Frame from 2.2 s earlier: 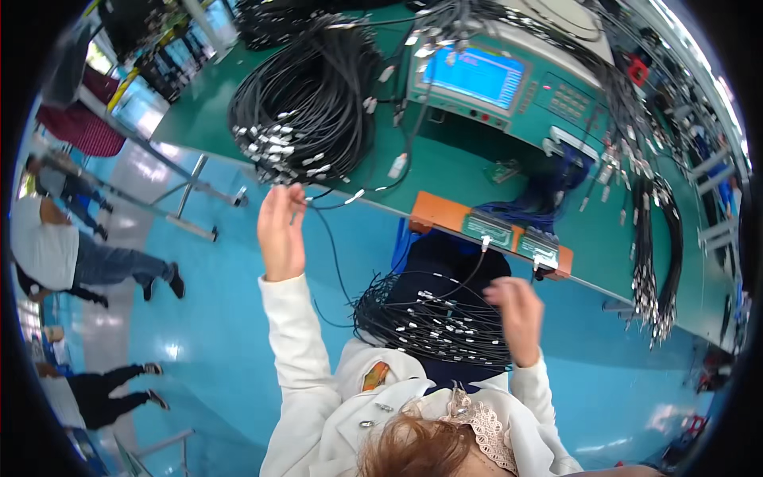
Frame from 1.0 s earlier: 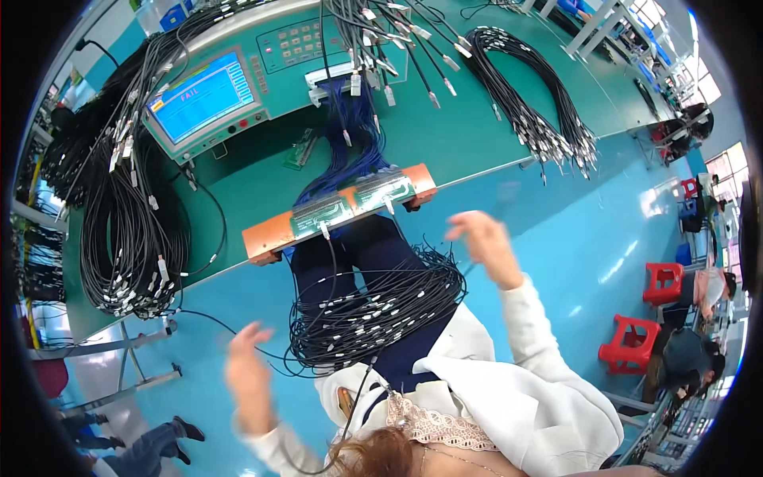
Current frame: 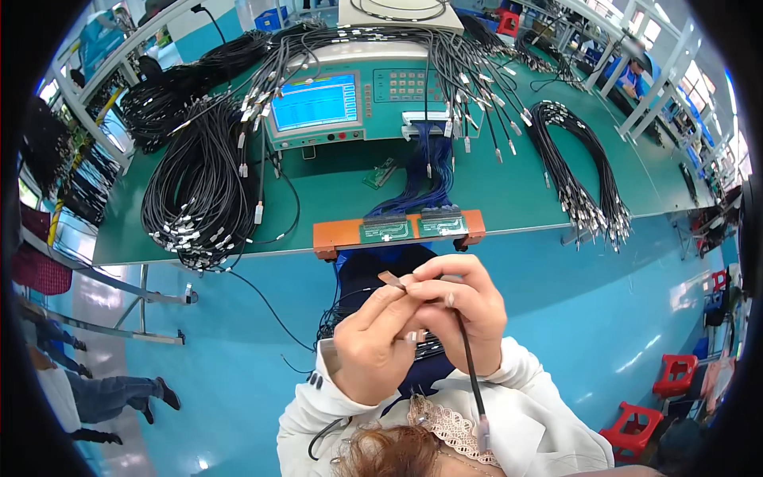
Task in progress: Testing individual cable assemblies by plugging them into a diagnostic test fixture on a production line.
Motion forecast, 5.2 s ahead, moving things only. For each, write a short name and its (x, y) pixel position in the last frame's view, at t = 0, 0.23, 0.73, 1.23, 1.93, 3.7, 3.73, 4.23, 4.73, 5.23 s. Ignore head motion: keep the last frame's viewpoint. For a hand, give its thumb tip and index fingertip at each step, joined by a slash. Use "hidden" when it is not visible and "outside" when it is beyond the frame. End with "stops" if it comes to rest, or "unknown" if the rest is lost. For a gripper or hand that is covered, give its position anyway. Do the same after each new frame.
black cable with metal connectors: (328, 432) (300, 450) (322, 411) (377, 364) (372, 357) (394, 316) (394, 316) (385, 291) stops
black cable with metal connectors: (472, 376) (384, 373) (390, 373) (391, 352) (386, 351) (376, 367) stops
left hand: (414, 307)/(419, 286) (218, 314)/(208, 285) (257, 287)/(261, 274) (382, 264)/(391, 267) (388, 261)/(396, 262) (391, 256)/(396, 259) (391, 256)/(396, 259) (336, 266)/(353, 267) (294, 280)/(308, 278) (358, 283)/(359, 280)
right hand: (426, 303)/(418, 285) (593, 240)/(569, 231) (485, 257)/(473, 264) (446, 249)/(436, 259) (446, 246)/(437, 256) (446, 243)/(438, 252) (446, 242)/(438, 251) (497, 243)/(486, 242) (524, 246)/(517, 245) (466, 255)/(461, 260)

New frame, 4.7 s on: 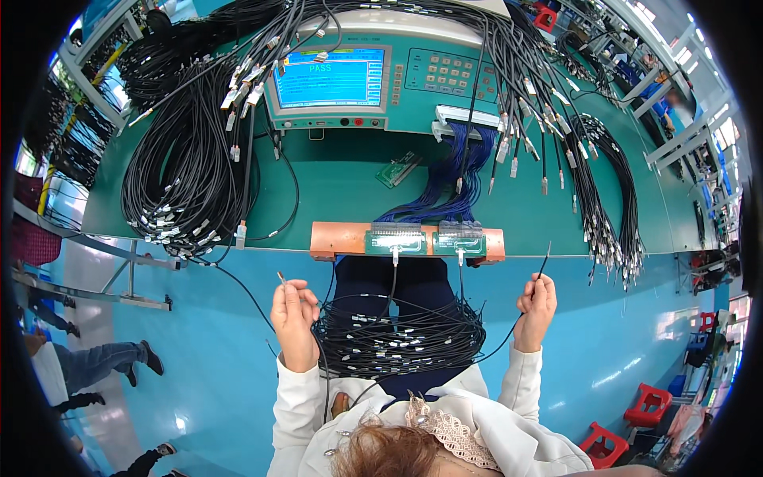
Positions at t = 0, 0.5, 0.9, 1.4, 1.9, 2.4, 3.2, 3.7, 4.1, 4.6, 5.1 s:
black cable with metal connectors: (386, 312) (386, 312) (418, 353) hidden hidden hidden hidden hidden hidden hidden hidden
black cable with metal connectors: (372, 385) (369, 384) (471, 373) (369, 388) (367, 388) (368, 386) (360, 386) (360, 386) (355, 387) (325, 399) (325, 399)
left hand: (288, 285)/(303, 283) (359, 297)/(360, 291) (404, 308)/(397, 312) (200, 322)/(213, 316) (391, 282)/(404, 291) (394, 276)/(406, 286) (393, 264)/(410, 271) (388, 258)/(403, 268) (394, 265)/(400, 270) (165, 252)/(160, 248) (128, 227)/(136, 229)
right hand: (543, 278)/(535, 275) (481, 277)/(474, 279) (493, 300)/(490, 307) (561, 298)/(552, 288) (462, 275)/(448, 279) (456, 270)/(445, 274) (463, 264)/(448, 269) (457, 260)/(444, 267) (471, 255)/(458, 264) (422, 311)/(415, 320) (378, 320)/(372, 326)

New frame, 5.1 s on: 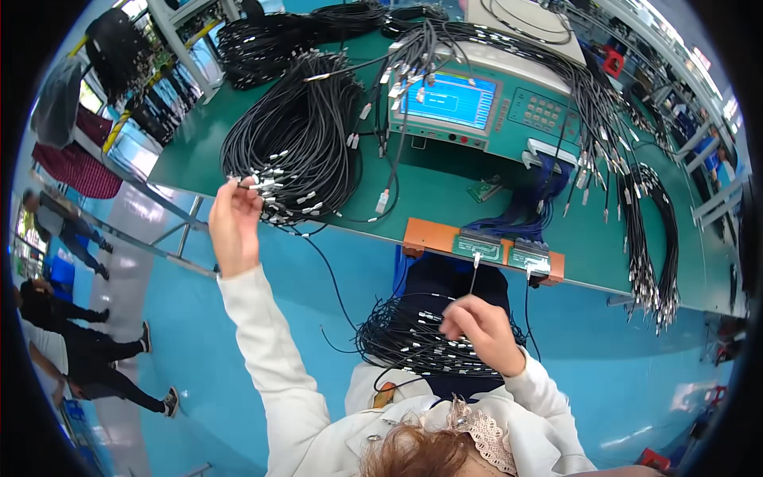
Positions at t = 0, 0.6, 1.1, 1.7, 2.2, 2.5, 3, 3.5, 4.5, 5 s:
black cable with metal connectors: (384, 379) (384, 379) (384, 379) (419, 378) (378, 288) stops
black cable with metal connectors: (256, 191) (369, 322) (499, 349) (438, 402) (431, 377) (472, 329) (461, 356) (463, 353) (469, 359) (470, 344)
left hand: (232, 179)/(239, 183) (228, 193)/(243, 191) (156, 260)/(164, 242) (466, 294)/(465, 302) (215, 289)/(223, 284) (336, 276)/(354, 275) (467, 290)/(476, 298) (467, 286)/(475, 295) (470, 272)/(481, 281) (468, 266)/(476, 276)
right hand: (458, 312)/(450, 318) (442, 343)/(446, 362) (652, 350)/(651, 345) (522, 310)/(515, 318) (631, 352)/(625, 348) (631, 318)/(627, 306) (527, 300)/(516, 298) (525, 288)/(514, 289) (528, 284)/(517, 285) (522, 280)/(512, 283)

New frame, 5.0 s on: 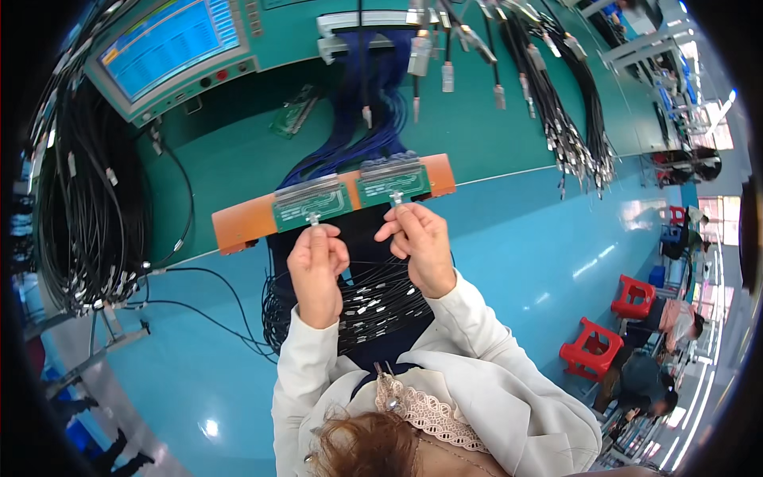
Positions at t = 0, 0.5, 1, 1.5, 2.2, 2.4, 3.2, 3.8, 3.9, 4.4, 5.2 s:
black cable with metal connectors: (370, 316) (339, 303) (339, 303) (339, 303) (339, 303) (353, 315) (380, 281) hidden hidden hidden hidden
black cable with metal connectors: hidden hidden (155, 324) (296, 388) (357, 370) (370, 351) (407, 338) (382, 344) (382, 343) (378, 336) (376, 335)
left hand: (318, 228)/(337, 232) (219, 272)/(224, 262) (124, 330)/(128, 315) (103, 405)/(103, 394) (173, 346)/(183, 330) (316, 259)/(316, 251) (155, 356)/(153, 341) (329, 250)/(343, 249) (329, 249)/(343, 249) (332, 242)/(349, 245) (325, 235)/(341, 239)
right hand: (402, 209)/(390, 216) (452, 208)/(439, 211) (281, 288)/(262, 284) (446, 316)/(435, 317) (539, 220)/(519, 219) (419, 212)/(412, 216) (592, 234)/(590, 215) (409, 223)/(391, 231) (409, 216)/(390, 224) (410, 209)/(397, 220) (412, 208)/(400, 219)

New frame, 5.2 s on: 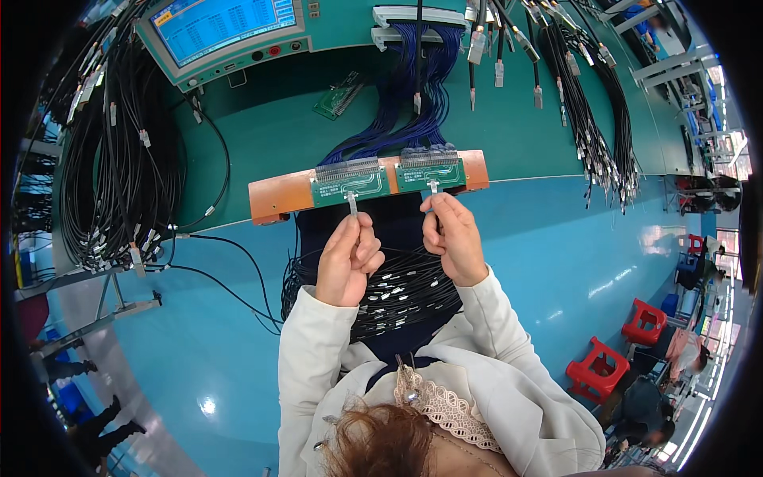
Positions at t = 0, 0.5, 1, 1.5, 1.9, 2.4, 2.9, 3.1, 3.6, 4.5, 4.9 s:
black cable with metal connectors: (258, 272) (258, 272) (258, 272) (258, 272) (258, 291) (284, 347) hidden hidden hidden hidden hidden
black cable with metal connectors: (393, 322) (391, 320) (394, 321) (359, 375) (359, 375) (359, 375) (353, 369) (354, 371) (390, 336) (403, 393) (378, 398)
black cable with metal connectors: (238, 297) (238, 297) (238, 297) (238, 297) (230, 317) (244, 327) hidden hidden hidden hidden hidden
left hand: (352, 217)/(368, 223) (355, 215)/(371, 223) (353, 206)/(368, 216) (202, 296)/(200, 289) (241, 319)/(250, 313) (242, 331)/(253, 322) (261, 316)/(248, 304) (337, 283)/(344, 282) (296, 355)/(309, 354) (403, 342)/(404, 331) (303, 282)/(306, 284)
right hand: (439, 198)/(426, 208) (439, 198)/(427, 210) (436, 191)/(422, 199) (474, 236)/(465, 241) (431, 258)/(424, 262) (459, 245)/(461, 237) (456, 231)/(450, 223) (442, 230)/(433, 233) (518, 269)/(511, 261) (466, 338)/(436, 322) (556, 290)/(529, 293)

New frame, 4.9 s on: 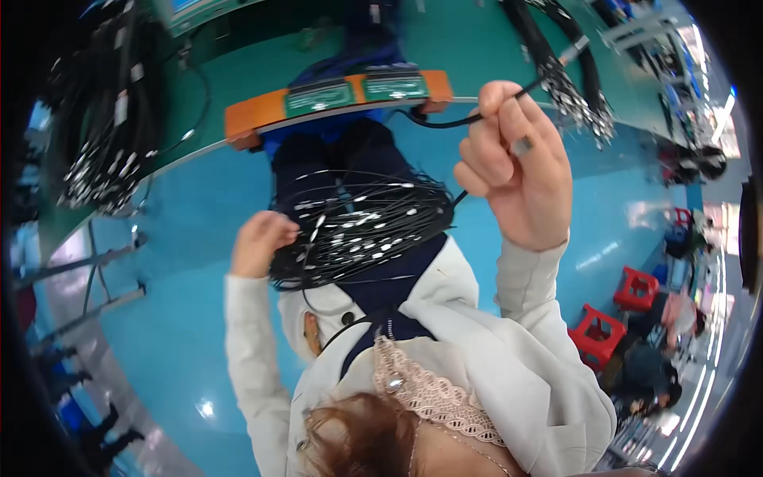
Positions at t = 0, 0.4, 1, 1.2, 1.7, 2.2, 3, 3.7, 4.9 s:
black cable with metal connectors: (358, 334) (441, 269) (460, 159) (398, 192) (400, 272) (389, 283) (378, 265) (381, 257) (408, 276)
left hand: (276, 214)/(279, 218) (150, 237)/(154, 250) (397, 119)/(434, 131) (404, 114)/(457, 147) (40, 305)/(37, 272) (177, 226)/(192, 212) (326, 145)/(341, 147) (328, 131)/(343, 135) (181, 176)/(185, 173)
right hand: (517, 103)/(490, 109) (563, 115)/(540, 124) (562, 70)/(529, 119) (579, 3)/(504, 68) (635, 97)/(613, 79) (472, 125)/(458, 138) (400, 119)/(387, 129) (405, 118)/(392, 127) (425, 105)/(418, 114)

